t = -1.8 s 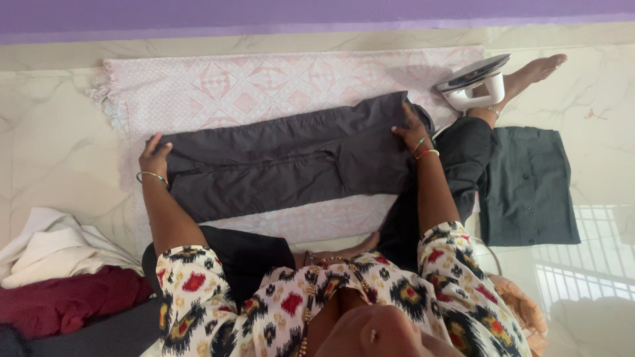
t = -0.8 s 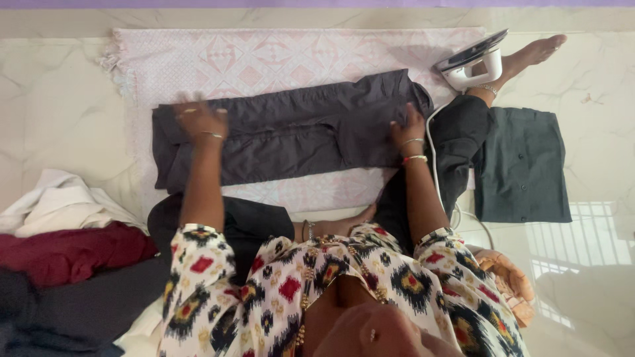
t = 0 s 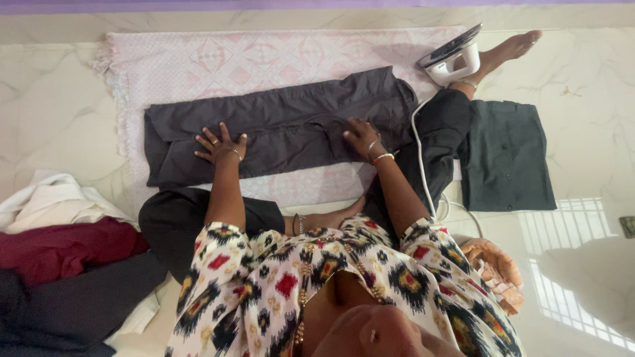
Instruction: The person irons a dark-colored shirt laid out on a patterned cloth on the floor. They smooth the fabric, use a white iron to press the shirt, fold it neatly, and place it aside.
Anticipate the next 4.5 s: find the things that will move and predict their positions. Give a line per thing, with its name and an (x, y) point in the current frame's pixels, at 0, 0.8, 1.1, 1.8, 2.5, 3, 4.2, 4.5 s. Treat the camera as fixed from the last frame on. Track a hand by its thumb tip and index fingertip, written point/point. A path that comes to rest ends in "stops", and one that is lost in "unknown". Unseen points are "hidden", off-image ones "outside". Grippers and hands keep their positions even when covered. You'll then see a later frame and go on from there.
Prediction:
dark gray button-up shirt: (280, 132) (273, 132) (273, 132) (268, 135) (269, 131) (261, 137) stops
left hand: (245, 134)/(220, 122) (325, 143)/(335, 123) (324, 123)/(329, 118) (315, 103)/(309, 109) (318, 108)/(315, 86) (316, 115)/(317, 106) (328, 120)/(324, 112) (327, 131)/(322, 118)
right hand: (345, 134)/(352, 119) (380, 118)/(378, 98) (378, 106)/(375, 97) (378, 102)/(382, 100) (426, 60)/(421, 63) (375, 97)/(394, 88) (374, 109)/(384, 107) (384, 102)/(389, 105)

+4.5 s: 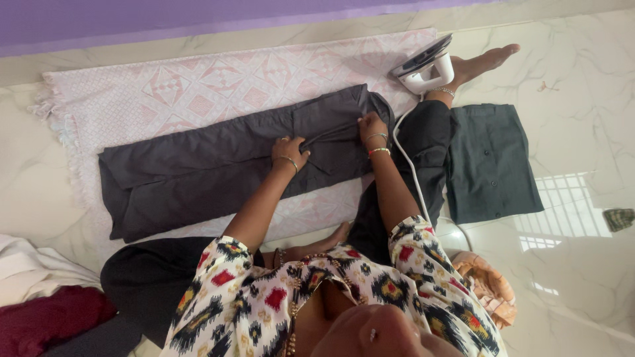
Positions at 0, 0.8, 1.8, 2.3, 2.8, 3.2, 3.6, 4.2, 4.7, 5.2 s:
dark gray button-up shirt: (248, 164) (250, 163) (252, 164) (248, 162) (246, 162) (245, 164) (246, 161) (254, 150) (263, 151) (271, 151)
left hand: (308, 151)/(302, 139) (299, 139)/(287, 128) (329, 172)/(330, 164) (309, 148)/(305, 137) (311, 146)/(312, 141) (325, 159)/(318, 132) (330, 161)/(326, 135) (267, 171)/(256, 143) (143, 178)/(120, 186) (149, 186)/(135, 201)
right hand: (360, 118)/(366, 120) (361, 116)/(370, 114) (345, 126)/(348, 114) (329, 138)/(323, 130) (374, 112)/(376, 99) (312, 141)/(316, 122) (332, 124)/(347, 105) (278, 186)/(276, 162) (299, 151)/(307, 127) (309, 149)/(320, 132)

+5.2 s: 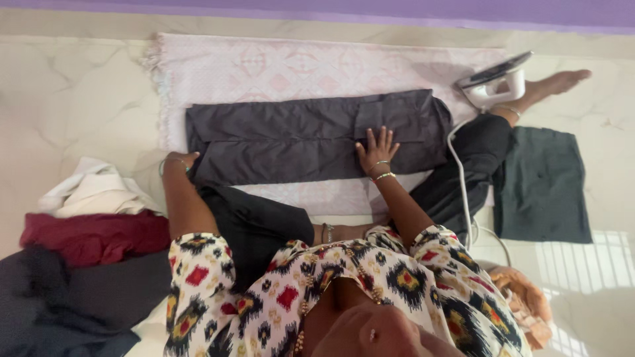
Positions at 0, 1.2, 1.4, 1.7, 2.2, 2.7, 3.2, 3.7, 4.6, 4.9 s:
dark gray button-up shirt: (317, 139) (318, 139) (321, 139) (320, 139) (322, 138) (321, 136) (332, 135) (354, 135) stops
left hand: (199, 153)/(184, 165) (212, 150)/(194, 136) (214, 148)/(198, 132) (212, 141)/(203, 138) (227, 140)/(196, 135) (215, 136)/(198, 132) (241, 120)/(230, 108) (368, 201)/(367, 174) (348, 227)/(349, 208) (349, 227)/(349, 209)
right hand: (357, 143)/(370, 127) (314, 179)/(316, 156) (311, 175)/(315, 151) (310, 162)/(316, 140) (321, 172)/(326, 152) (325, 172)/(330, 152) (336, 157)/(340, 143) (347, 127)/(337, 131) (312, 132)/(318, 134) (311, 132)/(317, 128)

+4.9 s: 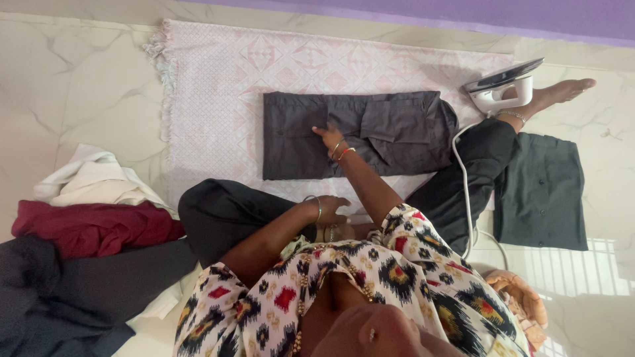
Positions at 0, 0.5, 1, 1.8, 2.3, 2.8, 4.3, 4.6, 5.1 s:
dark gray button-up shirt: (355, 135) (362, 133) (368, 135) (377, 132) (377, 130) (376, 124) (371, 124) stops
left hand: (346, 222)/(347, 204) (346, 221)/(345, 204) (342, 221)/(339, 206) (338, 221)/(337, 207) (340, 186)/(344, 166) (372, 167)/(383, 145) (386, 154)/(386, 140) (389, 156)/(391, 135) (395, 173)/(404, 145)
right hand: (313, 125)/(319, 122) (339, 118)/(336, 112) (369, 123)/(370, 117) (419, 116)/(429, 106) (433, 113)/(440, 106) (396, 170)/(391, 162) (435, 131)/(452, 119) (426, 134)/(430, 130) (435, 141)/(436, 136)

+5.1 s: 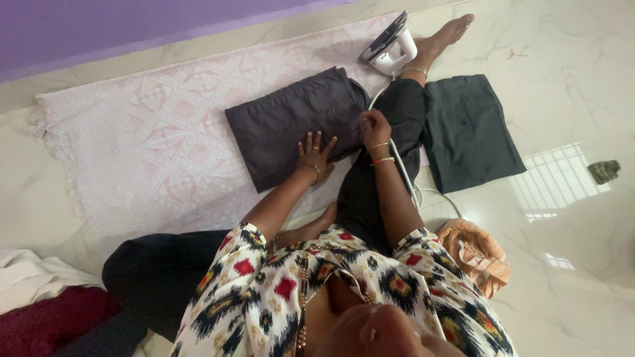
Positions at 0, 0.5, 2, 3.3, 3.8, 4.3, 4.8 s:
dark gray button-up shirt: (295, 127) (293, 123) (292, 124) (266, 145) (266, 150) (261, 152) (249, 84)
left hand: (335, 165)/(335, 136) (298, 160)/(294, 141) (270, 155)/(258, 135) (198, 175)/(190, 176) (233, 127)/(218, 120) (265, 101)/(258, 91) (214, 74)/(202, 47)
right hand: (362, 123)/(361, 119) (345, 125)/(359, 108) (301, 119)/(312, 100) (311, 134)/(327, 115) (316, 125)/(341, 113) (309, 110)/(315, 98) (293, 65)/(301, 30)

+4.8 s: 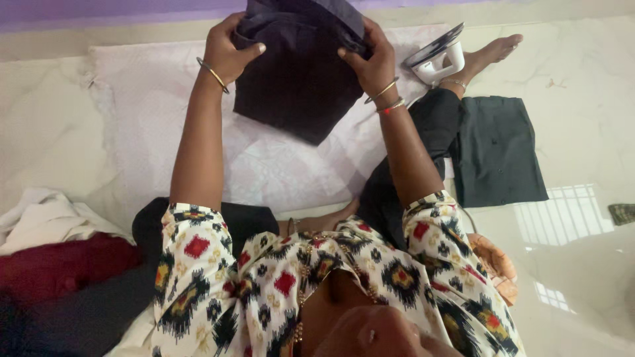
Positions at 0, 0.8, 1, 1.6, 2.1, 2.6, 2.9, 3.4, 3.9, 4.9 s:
dark gray button-up shirt: (296, 64) (286, 110) (289, 110) (290, 103) (288, 105) (290, 104) (290, 114) (288, 118) stops
left hand: (264, 49)/(258, 22) (244, 62)/(217, 50) (242, 100)/(226, 99) (263, 152)/(257, 155) (258, 159)/(254, 153) (257, 162)/(254, 160) (258, 158)/(253, 162) (249, 99)/(247, 102) (241, 66)/(246, 70) (248, 66)/(243, 70)
right hand: (341, 53)/(356, 19) (324, 38)/(342, 14) (329, 92)/(343, 78) (327, 139)/(335, 144) (326, 152)/(334, 152) (328, 153)/(335, 157) (333, 158)/(335, 159) (324, 99)/(335, 90) (278, 90)/(276, 79) (321, 62)/(328, 59)

